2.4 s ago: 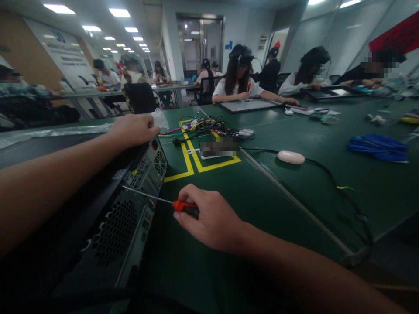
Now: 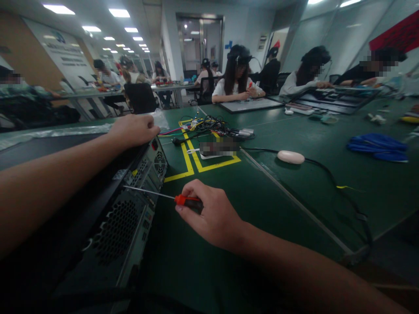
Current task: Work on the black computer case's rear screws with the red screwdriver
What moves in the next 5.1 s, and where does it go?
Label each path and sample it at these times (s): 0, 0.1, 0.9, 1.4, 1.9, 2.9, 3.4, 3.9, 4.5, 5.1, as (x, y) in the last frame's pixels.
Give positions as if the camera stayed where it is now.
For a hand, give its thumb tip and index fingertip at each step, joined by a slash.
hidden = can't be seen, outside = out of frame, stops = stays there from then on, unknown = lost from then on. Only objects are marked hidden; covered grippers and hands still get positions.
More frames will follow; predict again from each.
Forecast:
red and black screwdriver: (180, 200) (180, 200) (180, 199) (180, 201) (181, 199) (179, 199) (210, 174) (190, 159) (194, 157) (195, 159)
black computer case: (85, 218) (85, 218) (85, 217) (85, 216) (83, 210) (28, 214) (47, 211) (45, 215) (42, 220) (61, 199)
left hand: (156, 127)/(150, 129) (156, 128)/(150, 129) (157, 127)/(150, 129) (157, 128)/(150, 131) (158, 128)/(153, 132) (160, 132)/(159, 135) (158, 135)/(159, 137) unknown
right hand: (177, 208)/(181, 202) (177, 208)/(181, 202) (175, 208)/(180, 202) (173, 214)/(179, 199) (174, 208)/(179, 201) (177, 200)/(178, 208) (196, 174)/(197, 186) (180, 156)/(187, 164) (183, 154)/(190, 164) (186, 156)/(190, 166)

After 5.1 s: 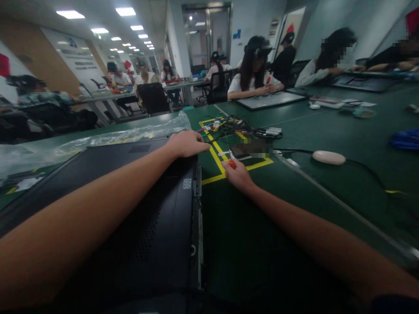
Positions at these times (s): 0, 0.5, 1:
red and black screwdriver: (232, 164) (223, 169) (224, 163)
black computer case: (124, 205) (146, 200) (147, 199)
left hand: (208, 147)/(203, 147) (222, 191)/(216, 180) (196, 210)/(196, 199)
right hand: (223, 162)/(226, 170) (216, 167)/(218, 175) (219, 162)/(218, 167)

